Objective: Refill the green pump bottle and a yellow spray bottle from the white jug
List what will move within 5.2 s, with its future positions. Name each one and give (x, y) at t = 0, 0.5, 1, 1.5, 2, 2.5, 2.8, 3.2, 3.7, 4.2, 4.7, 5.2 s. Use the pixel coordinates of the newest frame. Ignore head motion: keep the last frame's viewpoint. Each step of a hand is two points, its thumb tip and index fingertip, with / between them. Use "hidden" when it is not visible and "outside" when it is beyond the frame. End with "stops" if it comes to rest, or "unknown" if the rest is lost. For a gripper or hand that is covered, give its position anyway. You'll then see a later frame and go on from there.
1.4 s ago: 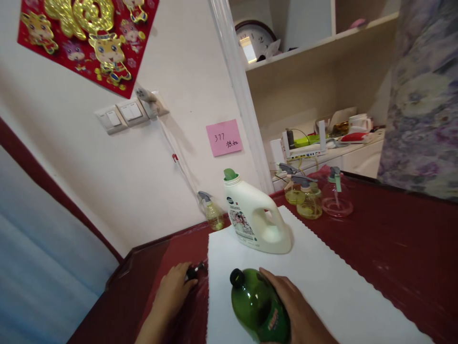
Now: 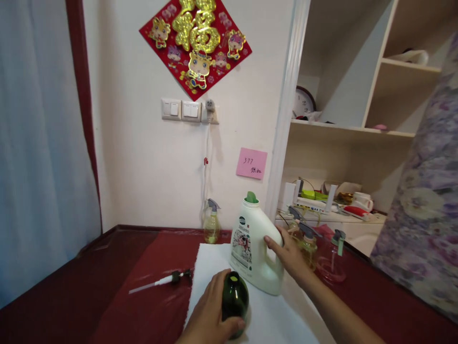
white jug with green spout: (256, 248) (279, 263) (311, 298) (317, 301) (318, 291) (316, 287) (316, 288) (313, 291) (315, 291) stops
right hand: (267, 235)/(271, 226) (282, 237)/(287, 226) (324, 312)/(318, 274) (312, 316)/(305, 279) (302, 305)/(296, 276) (303, 306)/(292, 275) (303, 305)/(293, 273) (308, 304)/(294, 275) (308, 302)/(296, 274) (311, 301)/(297, 275) stops

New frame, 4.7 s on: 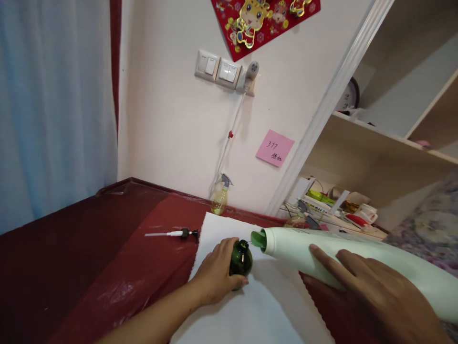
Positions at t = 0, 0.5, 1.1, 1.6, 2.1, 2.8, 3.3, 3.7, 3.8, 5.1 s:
white jug with green spout: (347, 265) (349, 265) (351, 266) (351, 266) (350, 266) (349, 266) (345, 267) (324, 256) (304, 246) (264, 217)
left hand: (244, 280)/(240, 241) (243, 281)/(240, 241) (243, 281)/(239, 241) (242, 280)/(240, 240) (243, 281)/(239, 240) (243, 280)/(239, 240) (244, 280)/(241, 241) (242, 279)/(240, 241) (241, 277)/(239, 239) (238, 263)/(229, 230)
right hand: (335, 272)/(320, 251) (337, 273)/(321, 250) (339, 275)/(321, 251) (337, 274)/(321, 250) (335, 273)/(320, 251) (336, 275)/(319, 251) (325, 277)/(315, 252) (306, 260)/(308, 238) (301, 236)/(306, 222) (243, 258)/(246, 231)

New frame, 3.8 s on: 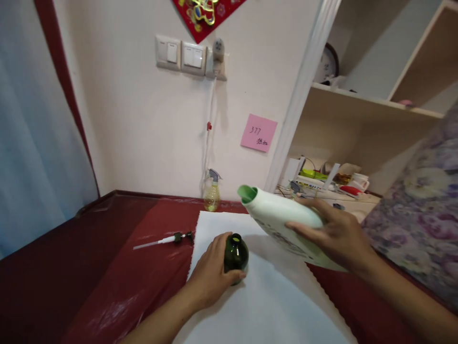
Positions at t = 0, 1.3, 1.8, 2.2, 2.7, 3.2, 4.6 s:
black pump head with tube: (177, 238) (177, 238) (180, 229) (183, 222) (236, 183) (233, 222) (238, 226)
white jug with green spout: (297, 229) (258, 206) stops
left hand: (238, 272)/(233, 235) (234, 259)/(223, 226) (203, 235)/(200, 218) (191, 225)/(188, 218) (245, 180)/(238, 176) (241, 222)/(233, 213) (243, 231)/(232, 222)
right hand: (291, 221)/(295, 205) (237, 254)/(238, 225) stops

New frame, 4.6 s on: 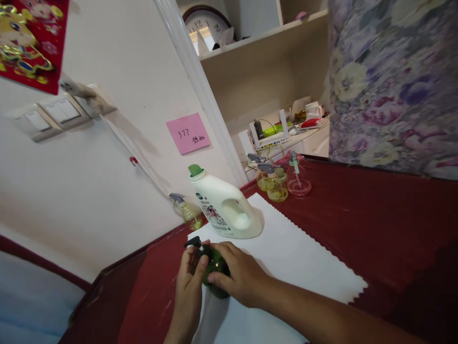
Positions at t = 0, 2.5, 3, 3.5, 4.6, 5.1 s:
dark green bottle: (215, 270) (322, 184) (317, 190) (322, 192) stops
black pump head with tube: (202, 248) (322, 156) (314, 164) (318, 168) stops
right hand: (209, 279)/(206, 246) (313, 185)/(326, 162) (321, 184)/(335, 163) (245, 288)/(238, 274) (254, 287)/(259, 300) unknown

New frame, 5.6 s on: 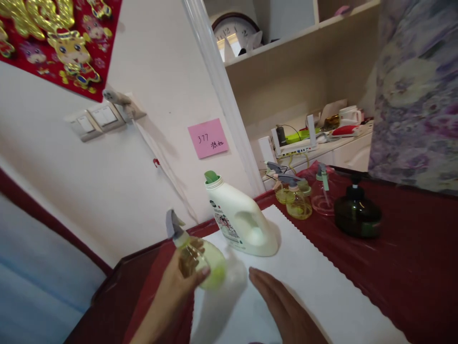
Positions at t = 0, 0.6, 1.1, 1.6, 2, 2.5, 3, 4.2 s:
yellow spray bottle: hidden (246, 327) (244, 334) (246, 327) (252, 324) (253, 328) (252, 328) (228, 287)
grey spray trigger head with tube: hidden (206, 277) (199, 299) (113, 297) outside (158, 306) (166, 315) (164, 320)
right hand: outside/(249, 280) outside/(241, 284) outside/(237, 291) outside/(241, 285) outside/(249, 285) outside/(250, 289) outside/(249, 288) (283, 272)/(278, 248)

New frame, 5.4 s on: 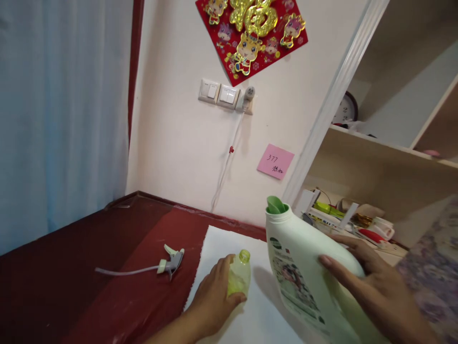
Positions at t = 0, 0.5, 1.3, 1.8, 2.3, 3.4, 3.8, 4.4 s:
white jug with green spout: (318, 282) (332, 290) (338, 288) (341, 286) (343, 285) (344, 283) (347, 283) (350, 285)
right hand: (323, 254)/(324, 239) (345, 311)/(339, 278) (330, 309)/(315, 272) (330, 310)/(312, 272) (341, 317)/(313, 269) (334, 310)/(311, 270) (344, 315)/(317, 272) (347, 314)/(318, 273)

